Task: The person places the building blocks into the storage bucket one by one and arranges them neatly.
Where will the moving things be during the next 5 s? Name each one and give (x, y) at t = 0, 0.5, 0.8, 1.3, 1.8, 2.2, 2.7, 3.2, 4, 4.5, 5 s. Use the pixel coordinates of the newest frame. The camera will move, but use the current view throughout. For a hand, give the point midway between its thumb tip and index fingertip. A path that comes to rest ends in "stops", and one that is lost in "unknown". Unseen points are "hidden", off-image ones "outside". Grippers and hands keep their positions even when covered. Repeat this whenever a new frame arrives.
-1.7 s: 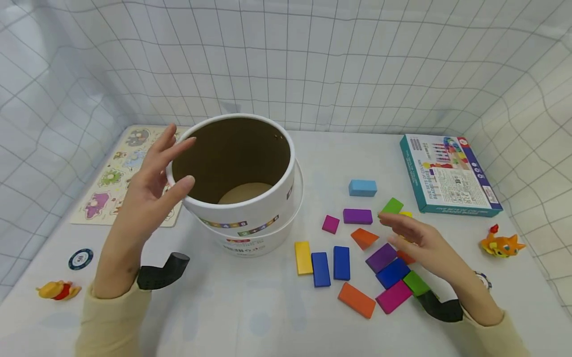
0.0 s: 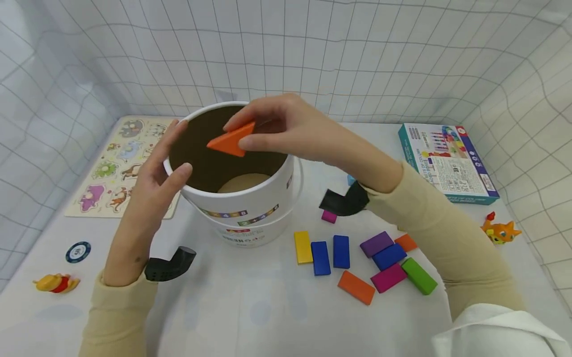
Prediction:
orange triangular block: (232, 142) (215, 184) (235, 182) (265, 180) stops
orange rectangular block: (357, 288) (357, 288) (357, 288) (357, 288) (357, 288) (357, 288) (354, 277) (350, 228) (211, 155) (222, 187) hidden
right hand: (229, 136) (204, 183) (205, 185) (294, 170) (356, 271) (339, 289) (342, 278) (342, 227) (206, 157) (206, 181) (324, 175)

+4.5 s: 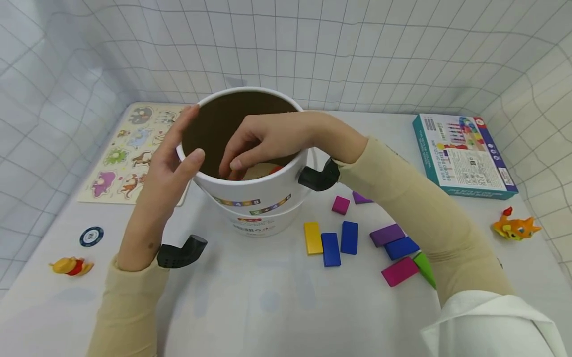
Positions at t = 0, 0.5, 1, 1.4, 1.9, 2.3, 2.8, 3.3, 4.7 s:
dark blue rectangular block: (349, 237) (349, 237) (349, 237) (350, 236) (348, 235) (354, 210) (293, 119) (245, 137) hidden
right hand: (218, 169) (338, 166) (341, 233) (336, 238) (333, 235) (341, 210) (281, 118) (228, 137) (327, 250)

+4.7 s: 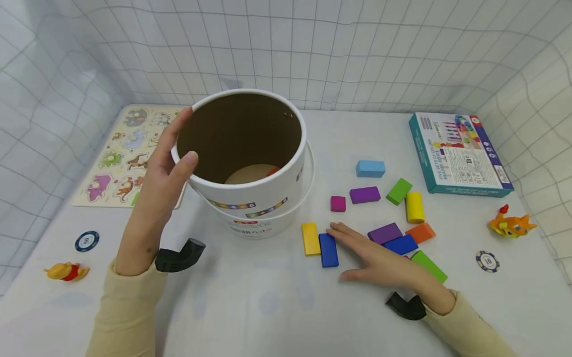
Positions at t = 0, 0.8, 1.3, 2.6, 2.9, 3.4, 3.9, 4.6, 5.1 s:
dark blue rectangular block: (328, 250) (327, 249) (328, 248) (251, 152) (238, 153) hidden hidden hidden hidden
purple rectangular block: (384, 234) (384, 234) (384, 234) (384, 234) (384, 234) (384, 234) (384, 234) (383, 235) (367, 235)
right hand: (324, 250) (315, 250) (316, 249) (243, 155) (225, 155) (224, 154) (342, 183) (374, 236) (358, 237)

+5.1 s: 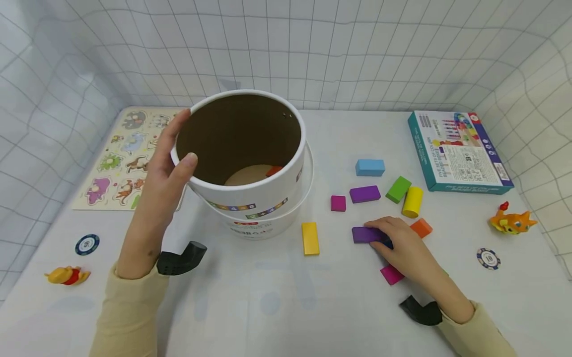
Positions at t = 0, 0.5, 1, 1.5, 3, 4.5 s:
purple rectangular block: (367, 234) (343, 212) (256, 132) (247, 156) hidden hidden
dark blue rectangular block: (396, 248) (396, 248) (396, 248) (396, 248) (396, 248) (387, 232)
right hand: (359, 236) (335, 210) (258, 125) (242, 147) (387, 205) (376, 231)

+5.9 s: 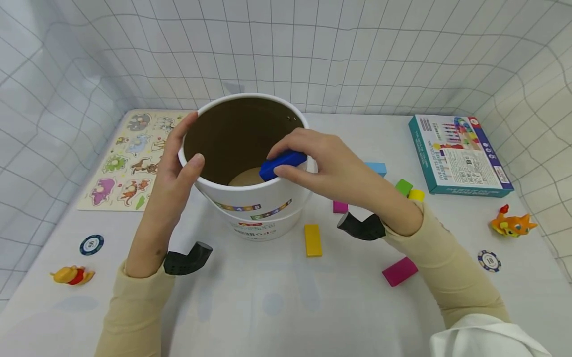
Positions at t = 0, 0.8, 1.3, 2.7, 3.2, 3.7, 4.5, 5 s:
magenta rectangular block: (399, 271) (399, 271) (399, 271) (388, 251) (376, 231) (342, 180) (261, 142) (274, 174)
right hand: (266, 168) (263, 176) (340, 203) (374, 251) (365, 233) (333, 185) (249, 148) (244, 160)

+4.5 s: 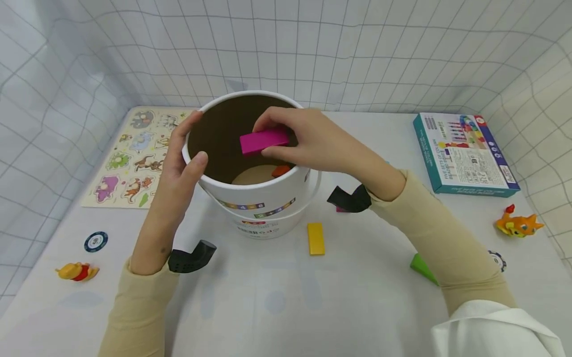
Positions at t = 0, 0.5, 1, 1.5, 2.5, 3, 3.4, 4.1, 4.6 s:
magenta rectangular block: (265, 141) (277, 172) hidden hidden hidden hidden hidden hidden hidden
long green rectangular block: (424, 268) (424, 268) (424, 268) (424, 268) (432, 252) (434, 259) (409, 245) (353, 169) (278, 141)
right hand: (253, 146) (248, 159) (339, 199) (420, 241) (406, 258) (411, 260) (394, 248) (343, 160) (262, 129)

